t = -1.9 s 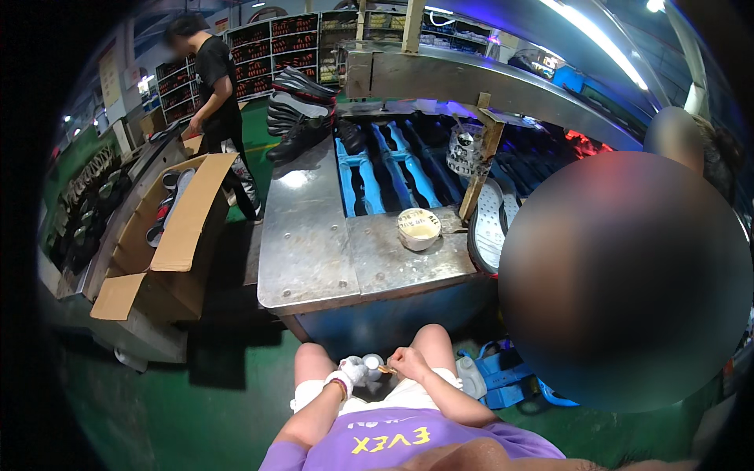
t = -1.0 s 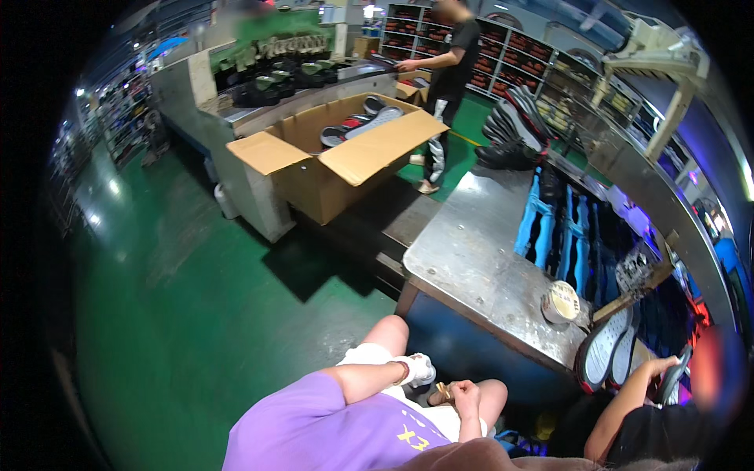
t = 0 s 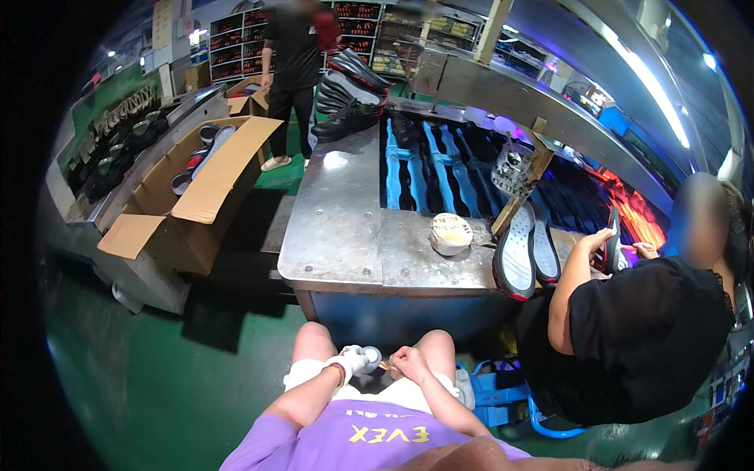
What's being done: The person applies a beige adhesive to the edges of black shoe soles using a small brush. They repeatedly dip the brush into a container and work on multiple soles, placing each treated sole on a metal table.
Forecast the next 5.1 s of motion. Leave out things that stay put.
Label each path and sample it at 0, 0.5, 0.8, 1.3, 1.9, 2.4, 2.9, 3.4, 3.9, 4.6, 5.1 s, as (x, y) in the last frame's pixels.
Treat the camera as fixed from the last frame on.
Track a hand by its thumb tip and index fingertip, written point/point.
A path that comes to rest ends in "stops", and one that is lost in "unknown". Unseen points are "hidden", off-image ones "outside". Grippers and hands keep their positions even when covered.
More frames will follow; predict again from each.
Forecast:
left hand: (365, 360)/(366, 358) (367, 360)/(368, 359) (371, 359)/(370, 361) (367, 360)/(367, 360) (366, 361)/(368, 359) (365, 360)/(368, 358) (359, 369)/(358, 371) (350, 372)/(349, 372) (355, 372)/(355, 372) (360, 374)/(361, 374) (362, 376)/(360, 372)

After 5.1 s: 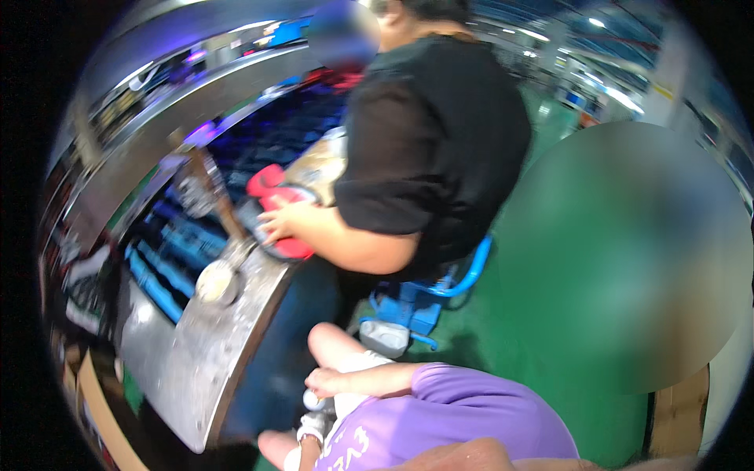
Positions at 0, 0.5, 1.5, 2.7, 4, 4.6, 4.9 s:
small glue brush: hidden (325, 395) (325, 389) (325, 389) (323, 394) (318, 390) (307, 380)
left hand: (327, 417)/(324, 416) (328, 410)/(329, 412) (325, 410)/(327, 410) (326, 408)/(324, 407) (324, 411)/(322, 409) (303, 405)/(299, 400) (250, 400)/(231, 387)
right hand: (314, 394)/(314, 391) (318, 389)/(322, 385) (319, 382)/(321, 378) (318, 385)/(322, 380) (318, 387)/(322, 383) (314, 382)/(316, 379) (309, 370)/(310, 370)

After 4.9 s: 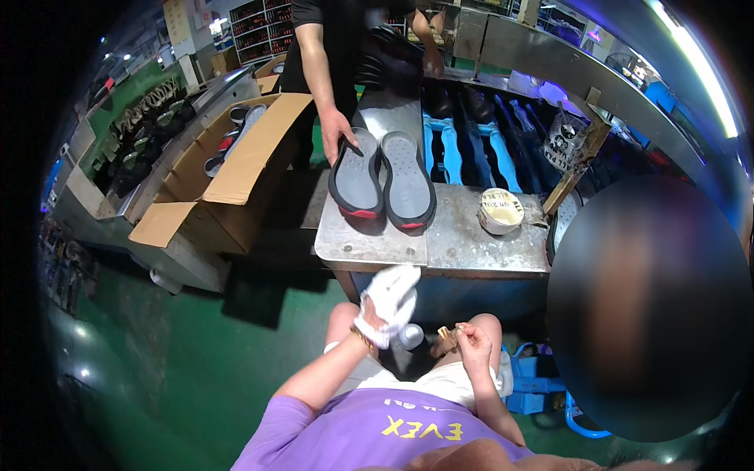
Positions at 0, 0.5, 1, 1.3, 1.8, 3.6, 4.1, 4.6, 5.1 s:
small glue brush: (447, 333) (517, 210) (499, 214) (499, 208) (506, 207) (430, 315) (441, 305) (434, 311) (436, 329)
black and grey shoe sole with red tip: (406, 179) (425, 182) (418, 223) (422, 219) (423, 218) (324, 252) (325, 239) (334, 235) (357, 244)
left hand: (411, 294)/(416, 271) (409, 254)/(408, 246) (351, 295)/(355, 277) (359, 281)/(374, 274) (374, 271)/(389, 264) (391, 306)/(370, 286) (388, 308)/(382, 295) (387, 326)/(386, 302) (391, 310)/(383, 293)
right hand: (458, 332)/(458, 332) (521, 214)/(525, 213) (498, 215)/(502, 214) (504, 212)/(507, 210) (510, 212)/(513, 208) (438, 324)/(444, 320) (449, 313)/(455, 310) (445, 321)/(450, 318) (443, 337)/(452, 332)

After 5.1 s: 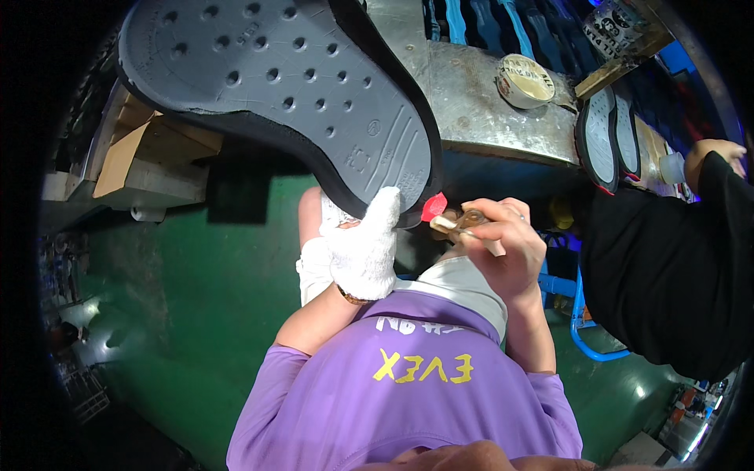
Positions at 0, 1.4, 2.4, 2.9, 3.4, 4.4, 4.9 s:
small glue brush: (450, 226) (482, 229) (483, 222) (469, 245) (457, 233) (448, 234) (444, 233)
black and grey shoe sole with red tip: (295, 92) (385, 74) (415, 77) (410, 84) (408, 47) (414, 76) (395, 94)
left hand: (388, 199)/(376, 176) (396, 139)/(402, 114) (434, 184)/(411, 140) (423, 169)/(415, 138) (380, 46)/(401, 52) (379, 86)/(399, 91) (383, 169)/(319, 112)
right hand: (458, 237)/(472, 232) (500, 233)/(502, 237) (490, 234)/(502, 238) (483, 252)/(499, 253) (470, 231)/(472, 235) (460, 230)/(461, 234) (454, 226)/(455, 230)

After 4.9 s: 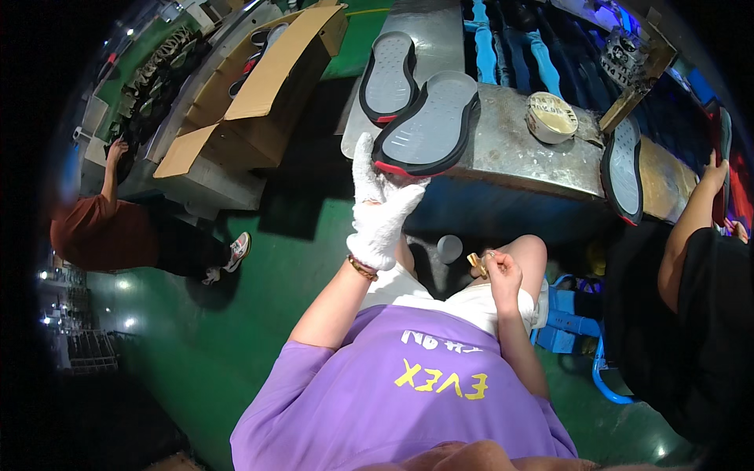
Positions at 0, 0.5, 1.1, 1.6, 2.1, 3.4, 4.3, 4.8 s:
small glue brush: (477, 263) (479, 263) (478, 264) (479, 264) (480, 265) (488, 244) (488, 251) (519, 258)
black and grey shoe sole with red tip: (431, 124) (436, 125) (433, 127) (436, 128) (476, 149) (413, 126) (416, 127) (478, 131)
left hand: (418, 186)/(370, 133) (418, 177)/(383, 148) (377, 164)/(385, 149) (389, 170)/(391, 153) (456, 184)/(460, 185) (453, 230)/(442, 197) (451, 225)/(439, 196) (473, 227)/(461, 192)
right hand: (487, 256)/(488, 260) (488, 257)/(489, 261) (489, 257)/(489, 261) (488, 257)/(488, 261) (489, 259)/(489, 261) (494, 248)/(506, 248) (494, 257)/(505, 255) (516, 261)/(520, 256)

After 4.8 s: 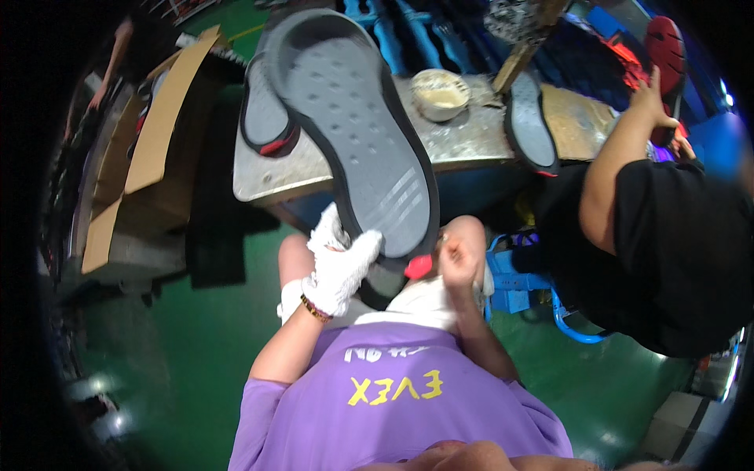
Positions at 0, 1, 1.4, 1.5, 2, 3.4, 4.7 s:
small glue brush: (442, 243) (416, 248) (419, 242) (420, 241) (409, 243) (386, 228) (386, 246)
black and grey shoe sole with red tip: (357, 135) (530, 123) stops
black and grey shoe sole with red tip: (266, 108) (266, 108) (251, 110) (249, 123) (191, 199) (209, 190) (214, 190)
left hand: (379, 235)/(359, 202) (337, 68)/(324, 50) (249, 120)/(244, 134) (237, 137)/(238, 150) (242, 225)/(222, 210) (302, 248)/(254, 238) (306, 254)/(254, 239)
right hand: (440, 246)/(443, 240) (427, 237)/(429, 238) (427, 231)/(428, 235) (424, 232)/(426, 235) (419, 231)/(419, 226) (394, 235)/(402, 234) (395, 257)/(402, 253)

